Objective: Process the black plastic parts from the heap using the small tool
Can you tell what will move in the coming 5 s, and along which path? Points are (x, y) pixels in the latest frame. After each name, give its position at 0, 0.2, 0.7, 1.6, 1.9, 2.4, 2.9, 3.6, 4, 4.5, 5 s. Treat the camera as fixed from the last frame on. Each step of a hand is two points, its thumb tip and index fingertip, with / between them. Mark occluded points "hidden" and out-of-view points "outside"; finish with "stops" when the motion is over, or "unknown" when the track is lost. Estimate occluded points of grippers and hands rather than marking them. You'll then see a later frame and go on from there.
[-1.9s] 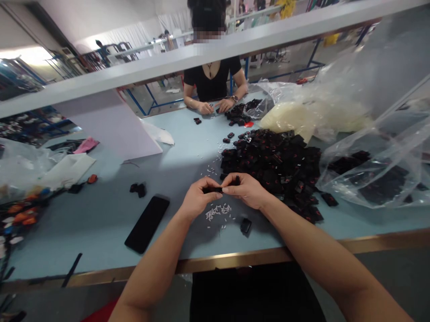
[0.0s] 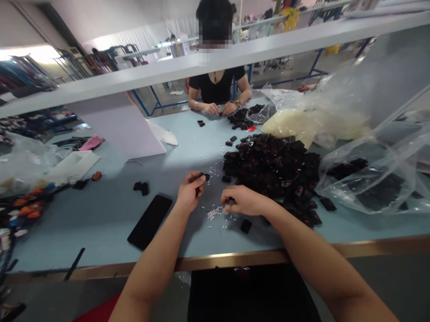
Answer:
thin black hand tool: (230, 201) (226, 206) (225, 206) (228, 198) (231, 190) (238, 179) (240, 180) (239, 183) (239, 184) (237, 181) (247, 179)
small black plastic part: (205, 177) (206, 177) (206, 178) (207, 181) (209, 182) (218, 184) (222, 187) (223, 189) (222, 190) (223, 189) (219, 183)
left hand: (207, 177)/(200, 175) (208, 178)/(202, 177) (209, 179)/(203, 178) (209, 180)/(205, 180) (212, 182)/(207, 181) (219, 187)/(216, 180) (222, 190)/(221, 183) (224, 194)/(224, 186) (225, 194)/(226, 186) (224, 193)/(224, 187) (218, 183)/(216, 177)
right hand: (224, 210)/(223, 206) (226, 217)/(224, 210) (225, 212)/(224, 207) (224, 204)/(222, 205) (222, 197)/(222, 197) (226, 182)/(227, 183) (225, 184)/(226, 187) (225, 190)/(230, 191) (227, 190)/(230, 192) (224, 188)/(229, 189) (248, 158)/(237, 177)

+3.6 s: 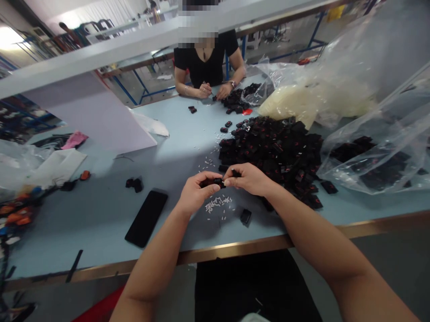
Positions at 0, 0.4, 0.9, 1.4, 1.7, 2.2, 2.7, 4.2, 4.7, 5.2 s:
thin black hand tool: (236, 174) (236, 175) (234, 173) (244, 169) (238, 165) (238, 166) (238, 166) stops
left hand: (220, 187)/(220, 178) (221, 187)/(222, 178) (221, 186)/(219, 179) (213, 176)/(211, 170) (216, 178)/(214, 171) (219, 183)/(216, 177) (219, 183)/(217, 178) stops
right hand: (221, 183)/(227, 183) (223, 182)/(227, 184) (220, 181)/(226, 181) (245, 147)/(234, 168) (244, 152)/(234, 166) (229, 167)/(230, 169) (227, 169)/(229, 171) (226, 170)/(227, 172) stops

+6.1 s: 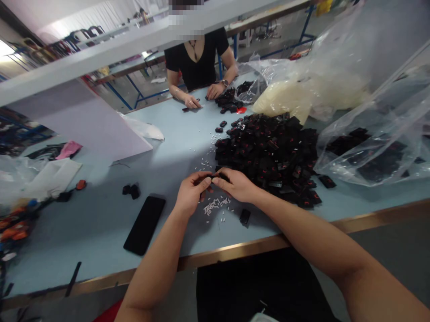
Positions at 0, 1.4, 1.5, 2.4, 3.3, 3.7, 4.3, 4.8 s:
thin black hand tool: (223, 177) (224, 184) (223, 190) (227, 172) stops
small black plastic part: (208, 179) (192, 172) (191, 171) (201, 174) (201, 177) (207, 176) (214, 180) (215, 182)
left hand: (212, 178)/(212, 175) (200, 175)/(192, 166) (199, 172)/(191, 166) (200, 173)/(199, 167) (205, 173)/(202, 172) (209, 178)/(205, 169) (215, 184)/(211, 174) (217, 185)/(214, 177)
right hand: (213, 179)/(215, 181) (217, 188)/(215, 189) (220, 193)/(218, 195) (220, 174)/(220, 177) (219, 172)/(221, 175) (220, 170)/(221, 174) (218, 173)/(219, 176) (216, 177)/(220, 178)

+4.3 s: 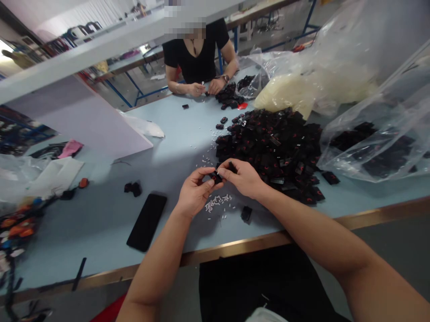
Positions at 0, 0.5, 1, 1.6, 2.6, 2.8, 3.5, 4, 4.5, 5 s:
thin black hand tool: (231, 167) (230, 167) (226, 184) (220, 188) (229, 163) (230, 163) (231, 167) (232, 168) (230, 169) (232, 163)
small black plastic part: (215, 177) (216, 179) (199, 169) (200, 170) (209, 174) (209, 174) (213, 176) stops
left hand: (216, 181)/(212, 171) (218, 182)/(215, 174) (198, 168)/(194, 162) (201, 169)/(196, 163) (208, 175)/(204, 167) (210, 176)/(206, 168) (214, 180)/(209, 168) (215, 181)/(210, 172) (216, 183)/(213, 174) (212, 178)/(210, 168)
right hand: (219, 170)/(219, 173) (217, 174)/(221, 175) (220, 189)/(218, 191) (218, 194)/(220, 193) (220, 170)/(219, 170) (220, 171)/(219, 168) (217, 172)/(219, 175) (216, 174)/(220, 175) (217, 179)/(223, 178) (221, 167)/(226, 168)

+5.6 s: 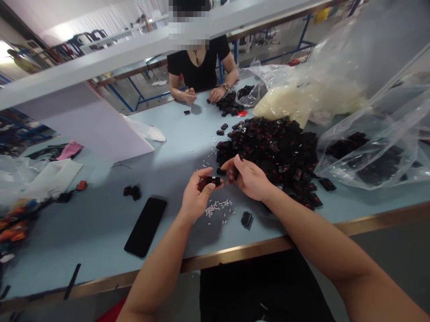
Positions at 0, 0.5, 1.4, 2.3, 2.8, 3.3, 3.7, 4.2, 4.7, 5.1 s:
thin black hand tool: (236, 168) (239, 166) (238, 168) (238, 170) (237, 174) (238, 172) (239, 172) (236, 173) (235, 170) (229, 178)
left hand: (215, 183)/(211, 172) (216, 184)/(212, 177) (217, 186)/(215, 178) (218, 187)/(216, 180) (219, 186)/(216, 181) (220, 187)/(217, 181) (220, 188)/(218, 182) (220, 188)/(218, 182) (215, 183)/(211, 177) (210, 178)/(210, 174)
right hand: (236, 154)/(226, 169) (228, 169)/(229, 170) (225, 172)/(226, 173) (224, 175)/(225, 177) (224, 179)/(224, 181) (224, 175)/(227, 178) (225, 176)/(227, 179) (224, 177)/(225, 181) (222, 170)/(220, 172) (217, 179)/(223, 183)

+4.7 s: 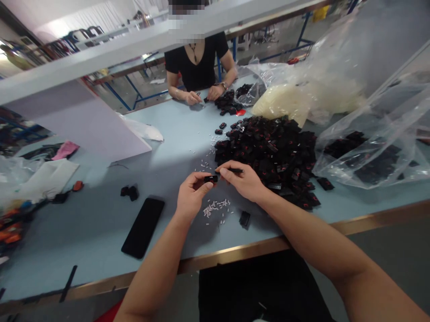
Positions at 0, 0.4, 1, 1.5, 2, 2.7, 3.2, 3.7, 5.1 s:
thin black hand tool: (232, 170) (227, 178) (227, 177) (222, 181) (220, 184) (222, 187) (224, 187) (217, 197) (224, 177)
small bunch of black plastic parts: (130, 192) (130, 192) (130, 192) (130, 192) (130, 192) (128, 189) (156, 186) (193, 183) (197, 185)
left hand: (213, 183)/(209, 177) (207, 178)/(207, 174) (205, 179)/(205, 188) unknown
right hand: (220, 171)/(218, 172) (215, 180)/(221, 183) (217, 172)/(215, 174) (215, 179)/(215, 178) (216, 181)/(215, 180) (217, 183)/(216, 182) (214, 186)/(219, 188) (216, 205)/(217, 202) (216, 180)/(214, 180)

